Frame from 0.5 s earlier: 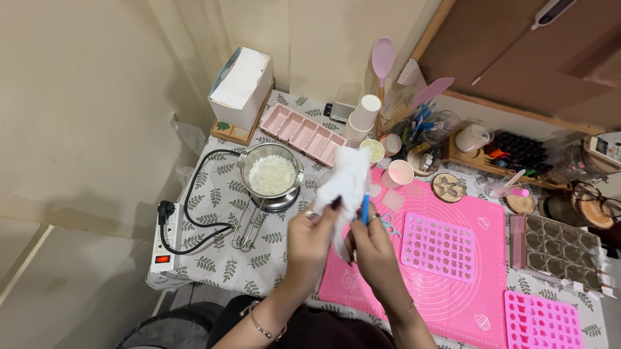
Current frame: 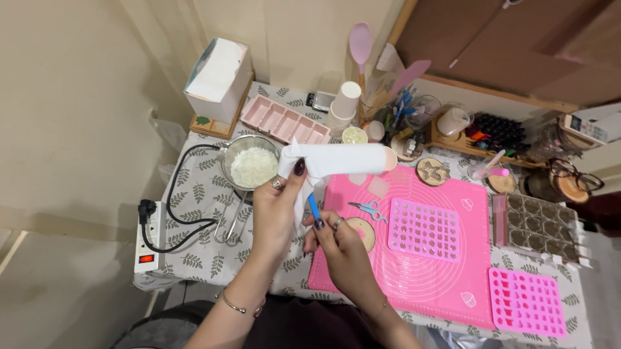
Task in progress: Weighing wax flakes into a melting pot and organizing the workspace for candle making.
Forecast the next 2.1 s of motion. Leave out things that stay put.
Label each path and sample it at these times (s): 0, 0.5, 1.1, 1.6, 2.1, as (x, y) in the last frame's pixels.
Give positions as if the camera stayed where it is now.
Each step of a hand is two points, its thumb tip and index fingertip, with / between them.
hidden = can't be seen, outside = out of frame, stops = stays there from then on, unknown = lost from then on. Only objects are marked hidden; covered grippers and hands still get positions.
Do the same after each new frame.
white paper towel: (325, 165) (333, 181) (333, 185) (321, 181) (318, 195)
blue-handled sculpting tool: (313, 207) (324, 213) (322, 205) (308, 208) (311, 214)
left hand: (300, 172)/(311, 185) (309, 189)/(324, 202) (307, 180)/(318, 194) (287, 180)/(303, 182) (291, 184)/(300, 191)
right hand: (318, 221)/(309, 222) (328, 225)/(318, 228) (325, 215)/(317, 219) (342, 205)/(335, 198) (358, 201)/(333, 212)

